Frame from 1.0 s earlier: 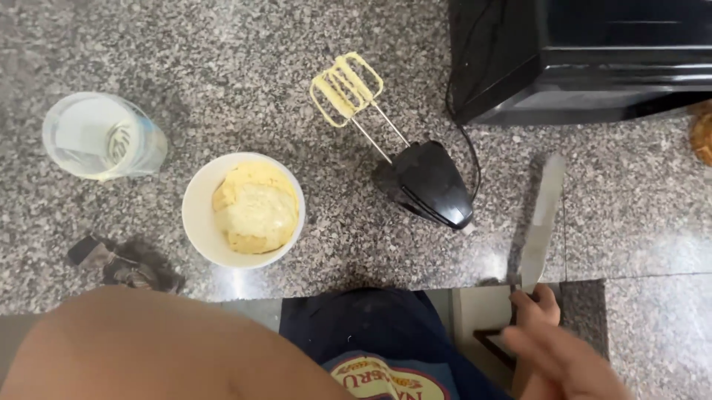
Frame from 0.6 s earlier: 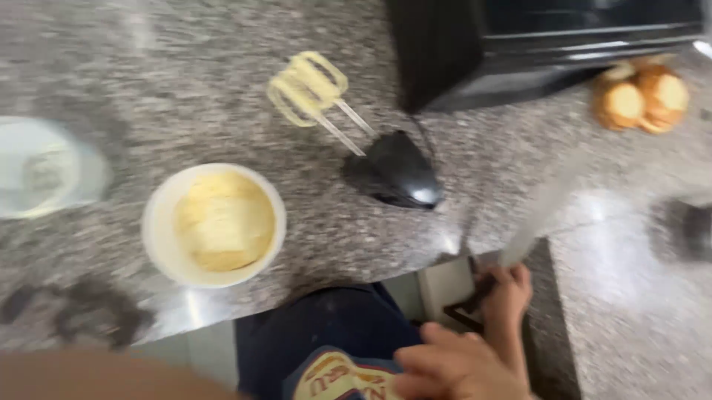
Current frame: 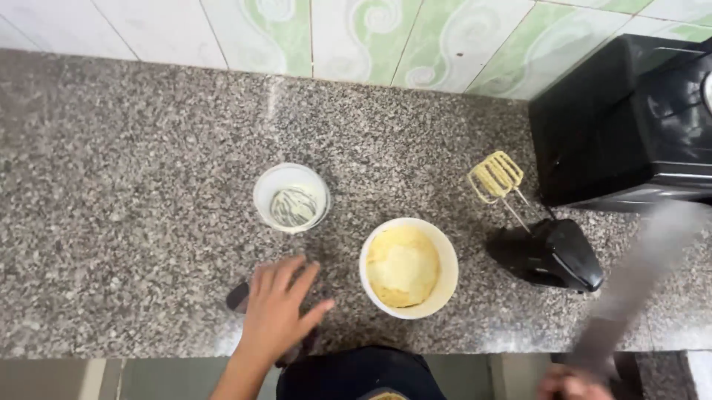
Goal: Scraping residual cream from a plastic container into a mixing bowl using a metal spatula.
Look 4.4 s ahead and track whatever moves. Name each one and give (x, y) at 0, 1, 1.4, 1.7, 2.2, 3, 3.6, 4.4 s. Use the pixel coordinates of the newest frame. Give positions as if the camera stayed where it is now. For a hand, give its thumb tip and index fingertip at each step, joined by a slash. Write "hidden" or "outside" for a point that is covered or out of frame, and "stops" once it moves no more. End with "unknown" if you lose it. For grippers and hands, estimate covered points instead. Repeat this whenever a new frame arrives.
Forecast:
long metal spatula: hidden (387, 288) (397, 273) (367, 268) (348, 242) (341, 250) (351, 257) (399, 307)
clear plastic container: (293, 199) (293, 199) (293, 199) (225, 133) (218, 149) (214, 132) (225, 142) (228, 149)
dark patterned cloth: (278, 322) (250, 210) (209, 226) stops
left hand: (328, 304)/(310, 266) (256, 225)/(258, 195) (160, 133)/(162, 128) (216, 123)/(220, 122) (196, 170)/(197, 160) (195, 168)/(186, 156) (190, 163)/(206, 155) (193, 170)/(195, 168)

